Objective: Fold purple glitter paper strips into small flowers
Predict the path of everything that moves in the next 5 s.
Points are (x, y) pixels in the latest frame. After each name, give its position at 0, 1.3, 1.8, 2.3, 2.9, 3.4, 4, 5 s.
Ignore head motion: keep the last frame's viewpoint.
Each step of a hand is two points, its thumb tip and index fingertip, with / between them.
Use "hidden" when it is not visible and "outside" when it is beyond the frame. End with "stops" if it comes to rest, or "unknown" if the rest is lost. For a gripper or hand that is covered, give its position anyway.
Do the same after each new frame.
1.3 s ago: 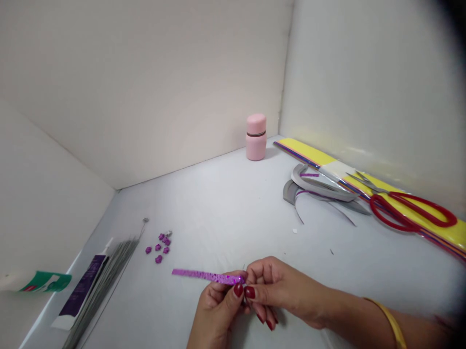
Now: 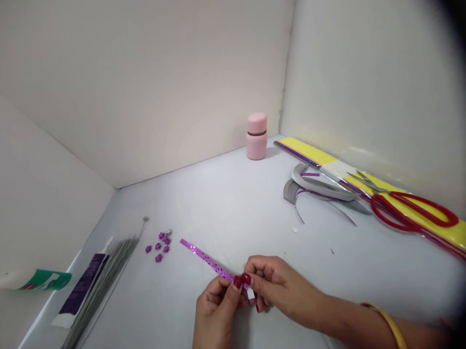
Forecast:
purple glitter paper strip: (218, 269) (211, 270) (212, 260) (241, 286) (239, 282) (243, 287) (241, 284) (238, 283)
left hand: (241, 278)/(244, 292) (236, 278)/(238, 281) (232, 288)/(239, 276) (238, 277)/(235, 280) (245, 282)/(246, 295) (243, 278)/(243, 301) (241, 274)/(243, 300) (238, 271)/(243, 291)
right hand: (240, 275)/(249, 290) (241, 287)/(247, 301) (244, 282)/(246, 297) (243, 282)/(247, 299) (242, 282)/(252, 297) (242, 284)/(250, 299) (244, 284)/(248, 302) (244, 279)/(249, 294)

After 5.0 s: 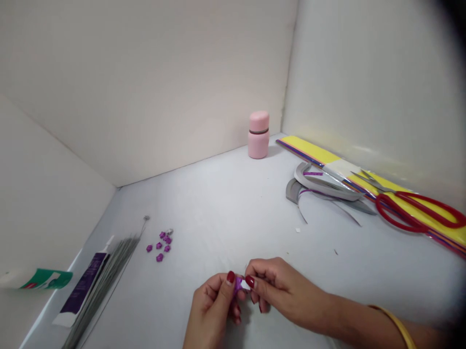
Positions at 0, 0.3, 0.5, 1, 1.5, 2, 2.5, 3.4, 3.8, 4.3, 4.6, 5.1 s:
purple glitter paper strip: (240, 284) (241, 277) (248, 286) (246, 283) (242, 286) (214, 268) (236, 286) (218, 267) (216, 271) (221, 268) (238, 254) (243, 250)
left hand: (240, 272)/(245, 293) (242, 275)/(241, 293) (247, 281)/(248, 292) (245, 281)/(246, 290) (238, 281)/(240, 290) (229, 288)/(238, 292) (244, 282)/(246, 292) (240, 278)/(239, 292) (241, 278)/(245, 292) (246, 282)/(245, 289) (250, 282)/(250, 295) (244, 278)/(248, 297)
right hand: (247, 281)/(251, 296) (249, 275)/(250, 287) (247, 278)/(250, 289) (247, 275)/(248, 288) (246, 290)/(251, 297) (243, 274)/(248, 281) (241, 288)/(248, 295) (248, 292)/(242, 296) (244, 286)/(248, 303) (245, 270)/(251, 296) (244, 279)/(251, 282) (242, 278)/(251, 286)

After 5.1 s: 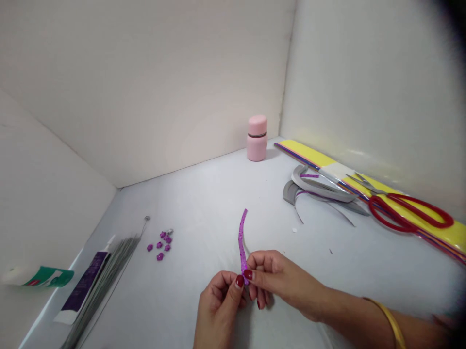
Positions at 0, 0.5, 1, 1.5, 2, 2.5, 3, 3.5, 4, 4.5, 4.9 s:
purple glitter paper strip: (242, 248) (245, 248) (240, 250) (243, 248) (242, 245) (249, 252) (246, 275) (242, 278) (246, 306) (248, 299) (246, 296)
left hand: (243, 274)/(246, 293) (243, 273)/(245, 292) (244, 274)/(247, 288) (246, 276)/(245, 289) (248, 279)/(246, 288) (244, 278)/(241, 284) (242, 281)/(242, 273) (238, 271)/(238, 273) (238, 275)/(235, 276) (237, 286)/(246, 280) (239, 279)/(242, 271)
right hand: (241, 274)/(249, 282) (239, 276)/(250, 284) (241, 276)/(252, 284) (242, 275)/(251, 286) (255, 273)/(238, 278) (249, 281)/(238, 288) (242, 282)/(246, 293) (239, 285)/(243, 295) (239, 291)/(248, 310) (244, 280)/(244, 303) (244, 273)/(243, 293)

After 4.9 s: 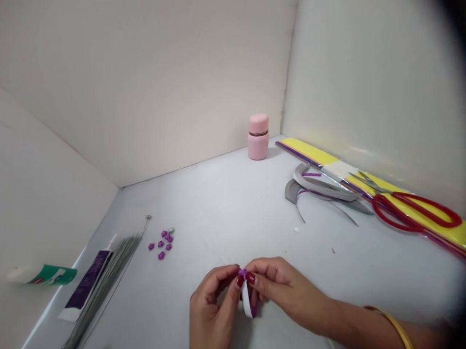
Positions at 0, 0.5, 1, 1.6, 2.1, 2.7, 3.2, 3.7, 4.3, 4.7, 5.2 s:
purple glitter paper strip: (246, 296) (254, 290) (254, 289) (227, 260) (227, 258) (260, 304) (254, 286) (252, 284) (254, 287) (252, 286) (240, 285)
left hand: (239, 279)/(242, 270) (245, 273)/(252, 275) (244, 272)/(244, 273) (224, 259)/(222, 258) (225, 255)/(224, 254) (225, 261)/(226, 258) (226, 265)/(232, 258) (230, 258)/(230, 257) (229, 260)/(229, 259) (226, 259)/(228, 258) (225, 263)/(231, 254)
right hand: (243, 273)/(243, 293) (244, 272)/(249, 290) (240, 270)/(246, 285) (222, 262)/(229, 269) (222, 263)/(228, 270) (224, 258)/(232, 268) (231, 255)/(229, 265) (229, 255)/(232, 267) (227, 260)/(232, 267) (228, 258)/(231, 267) (230, 254)/(229, 263)

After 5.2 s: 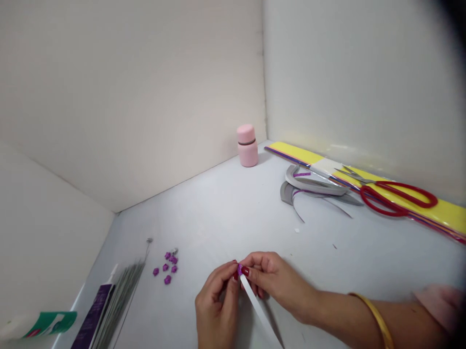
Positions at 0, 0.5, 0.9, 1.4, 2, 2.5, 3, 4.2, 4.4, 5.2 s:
purple glitter paper strip: (253, 299) (256, 291) (244, 279) (239, 274) (259, 288) (240, 272) (240, 272) (240, 274) (263, 295) (250, 307)
left hand: (235, 277)/(239, 267) (240, 275)/(243, 268) (240, 274)/(241, 271) (236, 271)/(238, 273) (238, 281)/(245, 276) (239, 273)/(239, 273) (240, 271)/(239, 273) (239, 271)/(238, 274) (242, 272)/(239, 272) (238, 283)/(245, 274)
right hand: (238, 267)/(239, 277) (240, 267)/(243, 281) (239, 268)/(245, 281) (238, 273)/(243, 280) (239, 271)/(243, 281) (238, 271)/(241, 280) (240, 275)/(244, 281) (247, 284)/(244, 283) (239, 280)/(247, 285) (237, 270)/(239, 281)

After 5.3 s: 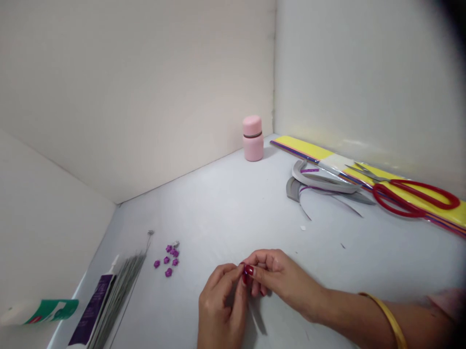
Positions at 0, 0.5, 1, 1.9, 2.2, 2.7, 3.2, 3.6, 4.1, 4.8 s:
purple glitter paper strip: (245, 271) (249, 285) (242, 272) (243, 276) (243, 275) (239, 272) stops
left hand: (241, 278)/(249, 269) (239, 267)/(240, 267) (239, 266)/(237, 265) (244, 277)/(243, 276) (247, 280)/(244, 272) (241, 274)/(240, 270) (238, 276)/(234, 262) (241, 284)/(254, 266) (245, 272)/(243, 263) (241, 269)/(242, 268)
right hand: (241, 267)/(241, 275) (241, 266)/(245, 275) (241, 279)/(248, 283) (244, 276)/(253, 284) (244, 275)/(255, 283) (242, 271)/(253, 282) (241, 270)/(249, 281) (241, 271)/(256, 288) (242, 267)/(247, 286) (244, 273)/(263, 299)

